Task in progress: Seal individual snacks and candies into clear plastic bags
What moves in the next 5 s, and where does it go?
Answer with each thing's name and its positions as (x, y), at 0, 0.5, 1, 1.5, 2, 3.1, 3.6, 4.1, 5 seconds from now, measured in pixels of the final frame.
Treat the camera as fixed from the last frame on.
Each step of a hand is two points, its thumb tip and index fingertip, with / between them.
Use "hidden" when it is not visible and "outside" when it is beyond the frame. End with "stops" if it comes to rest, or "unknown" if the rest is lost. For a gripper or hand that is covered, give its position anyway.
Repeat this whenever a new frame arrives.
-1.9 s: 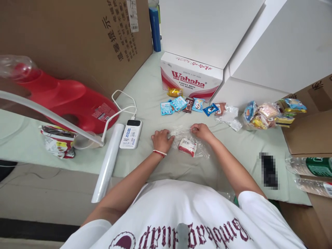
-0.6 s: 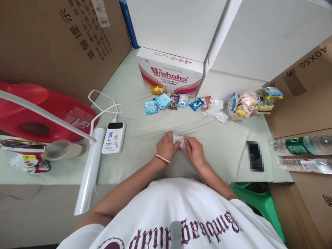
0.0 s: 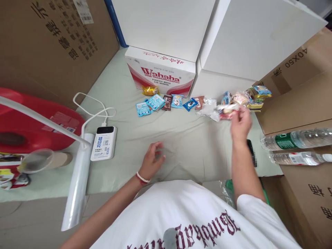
red and white snack packet: (228, 111) (234, 99) stops
clear plastic wrap: (227, 110) (234, 99) stops
clear plastic wrap: (209, 108) (209, 108) (209, 105) (165, 141) (173, 146) (169, 144) (158, 144) (165, 145) (168, 152)
left hand: (165, 156)/(164, 145) (153, 159)/(156, 153) (154, 159)/(156, 153) (164, 147)/(160, 141) (159, 141)/(157, 149) (161, 152)/(158, 155) (167, 148)/(164, 150) (156, 147)/(159, 150) (167, 148)/(169, 148)
right hand: (234, 113)/(235, 106) (232, 92)/(233, 93) (213, 99)/(214, 98) (174, 146)/(169, 147) (186, 153)/(183, 152) (182, 143)/(186, 148) (182, 149)/(184, 148) (182, 151)/(184, 152) (174, 152)/(174, 155)

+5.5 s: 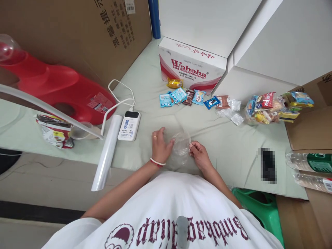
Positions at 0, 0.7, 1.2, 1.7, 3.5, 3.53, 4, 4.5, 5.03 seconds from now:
clear plastic wrap: (181, 147) (192, 148) (190, 145) (183, 147) (182, 143) (182, 144) (188, 141) (190, 143) (191, 147)
left hand: (173, 138)/(171, 135) (177, 140)/(177, 146) (187, 141)/(183, 145) (181, 138)/(178, 142) (170, 145)/(169, 144) (170, 146)/(169, 144) (172, 149)/(179, 138) (171, 139)/(170, 140) (168, 153)/(170, 134)
right hand: (189, 144)/(190, 148) (203, 146)/(203, 150) (200, 145)/(201, 149) (191, 153)/(192, 153) (258, 160)/(272, 163) (258, 160)/(273, 163) (187, 155)/(183, 148) (222, 113)/(221, 108) (226, 104)/(225, 103)

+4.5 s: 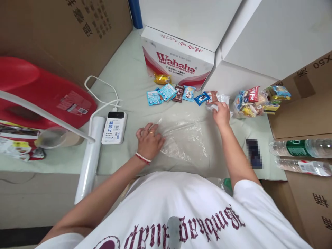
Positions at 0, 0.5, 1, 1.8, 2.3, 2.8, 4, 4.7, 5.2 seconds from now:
clear plastic wrap: (183, 140) (184, 144) (182, 143) (178, 145) (175, 145) (175, 145) (174, 141) (172, 146) (174, 146)
brown snack packet: (212, 98) (212, 98) (200, 115) (175, 138) (177, 140) (186, 136) (174, 141) stops
brown snack packet with barcode: hidden hidden hidden hidden hidden hidden (166, 95) (163, 94) (174, 132)
blue cracker packet: (168, 92) (168, 92) (168, 92) (168, 92) (168, 92) (168, 92) (176, 91) (191, 119) (191, 119)
left hand: (163, 138)/(162, 139) (161, 153)/(162, 133) (161, 142)/(162, 132) (159, 145)/(162, 134) (162, 142)/(174, 135) (160, 159)/(162, 132) (156, 160)/(156, 140) (154, 161)/(154, 144) (156, 151)/(156, 139)
right hand: (213, 109)/(212, 104) (216, 99)/(215, 99) (208, 109)/(205, 111) (177, 144)/(174, 133) (180, 145)/(172, 137) (187, 141)/(184, 131) (181, 93)/(178, 91) (166, 95)/(162, 92) (177, 137)/(171, 126)

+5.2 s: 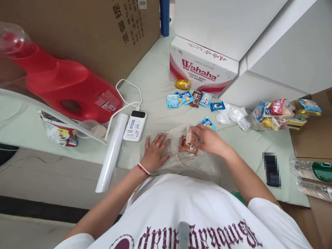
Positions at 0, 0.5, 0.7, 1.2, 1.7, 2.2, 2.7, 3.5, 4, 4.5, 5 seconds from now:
clear plastic wrap: (187, 150) (185, 150) (185, 151) (189, 144) (187, 139) (193, 140) (197, 142) (186, 144) (182, 145) (190, 145) (196, 145)
brown snack packet: (188, 146) (188, 146) (188, 146) (188, 146) (188, 146) (188, 146) (192, 147) (185, 145) (185, 146) (188, 146) (196, 146)
brown snack packet with barcode: (190, 136) (191, 144) (191, 144) (191, 144) (191, 144) (191, 144) (193, 146) (186, 143) (185, 145) (188, 145) (196, 144)
left hand: (169, 153)/(171, 141) (160, 156)/(170, 146) (158, 164)/(171, 154) (165, 152)/(172, 146) (172, 136)/(171, 141) (177, 135)/(183, 129) (191, 140)/(194, 143) (178, 135)/(180, 135) (160, 131)/(161, 134) (184, 142)/(181, 146) (190, 143)/(194, 142)
right hand: (192, 141)/(188, 130) (198, 167)/(194, 157) (201, 163)/(195, 158) (203, 159)/(197, 158) (204, 141)/(202, 141) (195, 124)/(193, 117) (194, 123)/(193, 125) (187, 149)/(182, 145) (187, 150)/(180, 148) (187, 152)/(180, 153) (201, 148)/(199, 141)

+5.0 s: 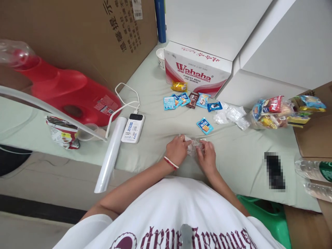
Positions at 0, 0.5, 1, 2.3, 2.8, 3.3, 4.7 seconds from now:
clear plastic wrap: (193, 146) (190, 144) (203, 142) (238, 127) stops
brown snack packet: (193, 147) (190, 145) (204, 142) (238, 127) stops
brown snack packet with barcode: (193, 145) (190, 143) (204, 141) (238, 126) stops
left hand: (187, 144)/(191, 143) (190, 146)/(186, 140) (200, 170)/(207, 145) (163, 158)/(165, 155) stops
right hand: (197, 148)/(196, 142) (195, 147)/(191, 146) (208, 147)/(204, 144) unknown

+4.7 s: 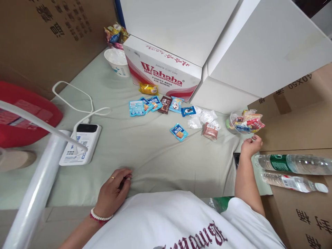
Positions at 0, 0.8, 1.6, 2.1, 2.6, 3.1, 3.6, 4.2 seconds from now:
white paper cup: (117, 62) (117, 62) (154, 147) (152, 148) (152, 147) (162, 153) (199, 151) (232, 159)
bunch of crumpled plastic bags: (116, 57) (114, 55) (151, 146) (183, 130) (207, 118) (215, 112) stops
small crumpled plastic bag: hidden hidden (108, 127) (108, 127) (108, 127) (108, 127) (113, 122) (197, 123)
left hand: (128, 179)/(132, 173) (115, 67)/(118, 66) (145, 160)/(153, 156) (140, 161)/(143, 148) (142, 163)/(150, 160) (151, 169)/(160, 164) (120, 126)/(124, 124) (194, 121)/(193, 118)
right hand: (249, 139)/(250, 134) (190, 166)/(184, 165) (163, 147)/(157, 142) unknown

